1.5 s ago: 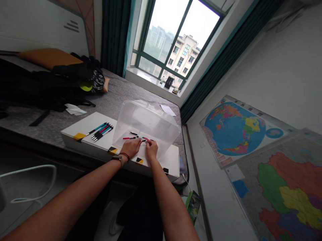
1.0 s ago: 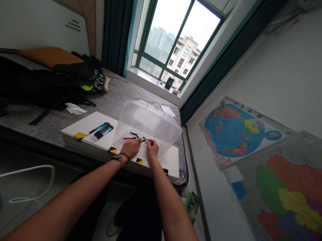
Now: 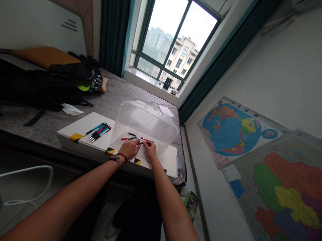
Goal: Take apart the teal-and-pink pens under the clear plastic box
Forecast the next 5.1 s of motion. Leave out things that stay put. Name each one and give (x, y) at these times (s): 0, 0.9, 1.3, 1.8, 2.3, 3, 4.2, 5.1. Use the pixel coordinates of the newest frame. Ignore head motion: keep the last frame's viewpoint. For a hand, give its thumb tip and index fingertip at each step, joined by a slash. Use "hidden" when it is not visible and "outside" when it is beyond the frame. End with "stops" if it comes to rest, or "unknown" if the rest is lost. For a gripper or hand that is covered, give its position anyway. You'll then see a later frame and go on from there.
right hand: (144, 142)/(145, 144) (144, 142)/(145, 143) (144, 142)/(145, 141) (142, 144)/(145, 139) (143, 143)/(144, 144) (145, 144)/(146, 143) (150, 142)/(152, 141) (149, 142)/(151, 141)

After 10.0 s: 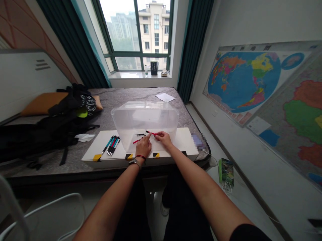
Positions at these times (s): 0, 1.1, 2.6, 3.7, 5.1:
pink pen with black grip: (153, 134) (149, 138) (151, 141) (152, 137) (149, 136)
left hand: (149, 142)/(151, 133) (148, 142)/(149, 136) (149, 142)/(150, 141) (146, 143)/(149, 138) (117, 145)/(115, 146)
right hand: (155, 136)/(157, 135) (159, 137)/(158, 130) (161, 139)/(156, 136) (156, 138)/(155, 138) (153, 137)/(153, 141)

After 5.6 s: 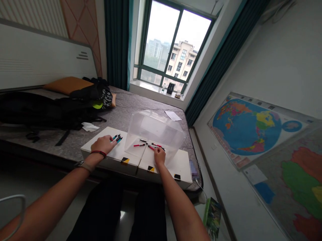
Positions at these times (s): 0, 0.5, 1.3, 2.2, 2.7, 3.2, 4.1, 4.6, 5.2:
dark pen with silver tip: (131, 145) (146, 152) (151, 151) stops

